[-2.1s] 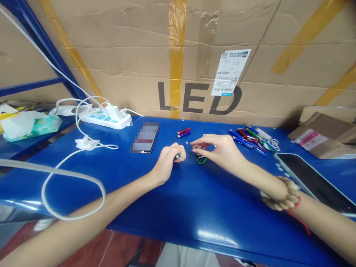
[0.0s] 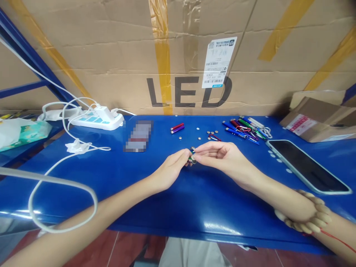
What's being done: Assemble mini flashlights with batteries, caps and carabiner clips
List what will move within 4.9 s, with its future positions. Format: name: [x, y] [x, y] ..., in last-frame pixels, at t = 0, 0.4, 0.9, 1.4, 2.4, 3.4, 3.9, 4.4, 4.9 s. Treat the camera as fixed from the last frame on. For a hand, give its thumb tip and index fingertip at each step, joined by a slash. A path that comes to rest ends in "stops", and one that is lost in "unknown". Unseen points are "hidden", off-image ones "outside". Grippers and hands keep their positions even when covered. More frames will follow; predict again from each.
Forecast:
green flashlight body: [190, 159] [190, 160] [189, 161] [188, 159] [187, 159] [171, 148] [176, 154] [178, 153] [183, 157]
silver button battery: hidden hidden hidden hidden hidden [180, 154] [184, 159] [190, 157] [188, 154]
left hand: [189, 150]/[193, 162] [191, 150]/[193, 163] [190, 148]/[191, 163] [194, 158]/[190, 160] [189, 147]/[187, 164] [173, 136]/[174, 152] [174, 139]/[176, 158] [179, 140]/[179, 158] [185, 143]/[184, 163]
right hand: [196, 162]/[193, 152] [196, 162]/[194, 154] [201, 163]/[196, 161] [201, 161]/[204, 158] [201, 158]/[199, 159] [196, 162]/[191, 144] [185, 159]/[184, 159] [191, 158]/[191, 160] [199, 158]/[191, 158]

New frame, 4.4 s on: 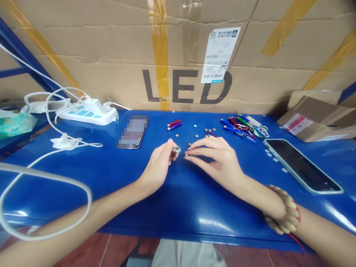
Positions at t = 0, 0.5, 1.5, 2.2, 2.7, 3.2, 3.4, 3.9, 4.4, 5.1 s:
green flashlight body: [174, 151] [179, 155] [168, 142] [176, 150] [183, 162] [183, 160] [185, 162] [183, 160] [175, 152] [184, 152]
silver flashlight end cap: [189, 145] [189, 145] [189, 145] hidden hidden hidden hidden hidden [193, 152] [194, 149]
silver button battery: [177, 135] [177, 135] [175, 135] [189, 148] [187, 151] [187, 155] [189, 157] [188, 153] hidden hidden
left hand: [175, 137]/[175, 157] [182, 140]/[179, 161] [168, 128]/[169, 147] [181, 139]/[176, 155] [186, 147]/[183, 167] [185, 147]/[182, 167] [190, 147]/[185, 168] [184, 146]/[182, 167] [175, 141]/[177, 157] [185, 144]/[183, 158]
right hand: [188, 157]/[187, 158] [196, 157]/[187, 157] [177, 137]/[176, 137] [190, 148]/[189, 146] [195, 155]/[189, 154] [189, 159]/[185, 161] [189, 159]/[186, 159] [195, 161]/[187, 162] [193, 155]/[192, 141] [191, 156]/[194, 148]

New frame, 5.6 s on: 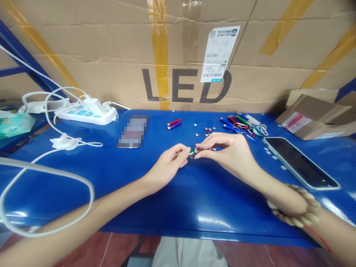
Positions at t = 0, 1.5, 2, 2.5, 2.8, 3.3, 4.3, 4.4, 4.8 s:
green flashlight body: [190, 152] [189, 160] [193, 162] [188, 153] [184, 143] [178, 144] [178, 153] [179, 150] [181, 153]
green carabiner clip: [200, 153] [200, 153] [200, 153] [201, 152] [201, 152] [206, 139] [195, 165] [196, 154] [202, 165]
silver flashlight end cap: [196, 151] [201, 161] [201, 164] [198, 151] [187, 138] [181, 134] [177, 140] [178, 140] [180, 142]
left hand: [191, 147]/[189, 159] [194, 161]/[189, 164] [193, 163]/[189, 169] [191, 153]/[188, 153] [185, 141]/[183, 144] [190, 144]/[186, 144] [195, 152]/[181, 153] [194, 148]/[184, 154] [197, 153]/[181, 154]
right hand: [192, 154]/[198, 153] [203, 160]/[209, 167] [200, 165]/[205, 176] [203, 154]/[202, 155] [204, 154]/[199, 149] [204, 144]/[202, 141] [193, 169]/[195, 163] [194, 166]/[196, 159] [196, 164]/[193, 160]

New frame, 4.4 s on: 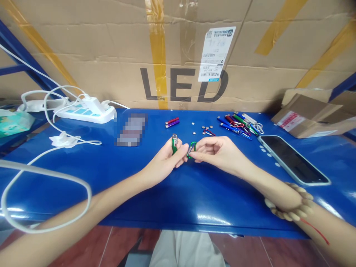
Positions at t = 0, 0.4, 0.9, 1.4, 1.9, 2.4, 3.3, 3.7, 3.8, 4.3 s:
green flashlight body: [174, 147] [176, 149] [174, 153] [176, 152] [179, 159] [180, 155] [252, 114] [248, 115] [247, 115] [242, 117]
green carabiner clip: [191, 151] [197, 161] [193, 158] [192, 153] [191, 150] [186, 152] [259, 115] [257, 119] [256, 120] [253, 125]
silver flashlight end cap: [175, 137] [177, 140] [177, 145] [178, 145] [184, 154] [187, 151] hidden hidden hidden hidden
left hand: [190, 146]/[181, 151] [193, 150]/[178, 151] [185, 152]/[177, 155] [188, 152]/[179, 157] [187, 163]/[177, 165] [187, 164]/[188, 162] [180, 151]/[180, 146] [171, 136]/[173, 131] [175, 133]/[177, 128] [176, 126]/[178, 124]
right hand: [189, 162]/[191, 156] [191, 161]/[189, 157] [189, 163]/[187, 158] [194, 155]/[192, 160] [195, 156]/[189, 151] [187, 161]/[178, 149] [258, 118]/[256, 114] [241, 117]/[235, 115] [230, 121]/[223, 121] [207, 135]/[201, 131]

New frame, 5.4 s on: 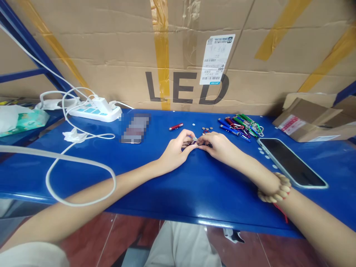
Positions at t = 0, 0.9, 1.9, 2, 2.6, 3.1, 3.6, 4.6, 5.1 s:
left hand: [197, 145]/[195, 140] [197, 144]/[197, 141] [195, 141]/[197, 139] [193, 139]/[193, 137] [196, 143]/[194, 141] [198, 145]/[195, 143] stops
right hand: [199, 145]/[195, 145] [203, 151]/[203, 152] [201, 144]/[197, 139] [208, 135]/[206, 129] [214, 132]/[214, 133] [201, 137]/[200, 138] [196, 147]/[196, 145] [203, 143]/[204, 143] [203, 144]/[204, 142]

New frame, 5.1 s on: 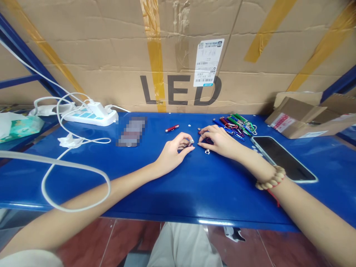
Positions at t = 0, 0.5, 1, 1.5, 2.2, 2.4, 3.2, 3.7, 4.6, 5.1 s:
purple flashlight body: [185, 145] [186, 144] [185, 145] [185, 145] [186, 146] [185, 144] [187, 141] [188, 143] [193, 157] [189, 152]
silver flashlight end cap: [207, 151] [207, 151] [207, 151] [207, 151] [207, 152] [207, 152] [203, 139] [195, 141] [198, 154] [197, 149]
left hand: [195, 148]/[192, 143] [194, 147]/[192, 143] [195, 147]/[193, 143] [195, 147]/[193, 142] [194, 147]/[194, 143] [193, 145]/[191, 142] [191, 142]/[196, 143] [192, 144]/[196, 147] [193, 157]/[196, 161] [193, 152]/[198, 150]
right hand: [199, 144]/[199, 143] [198, 142]/[199, 141] [198, 139]/[201, 139] [196, 137]/[196, 138] [197, 145]/[197, 142] [205, 153]/[202, 145] [202, 139]/[203, 141] [194, 139]/[194, 141] [197, 153]/[205, 167] [196, 147]/[201, 162]

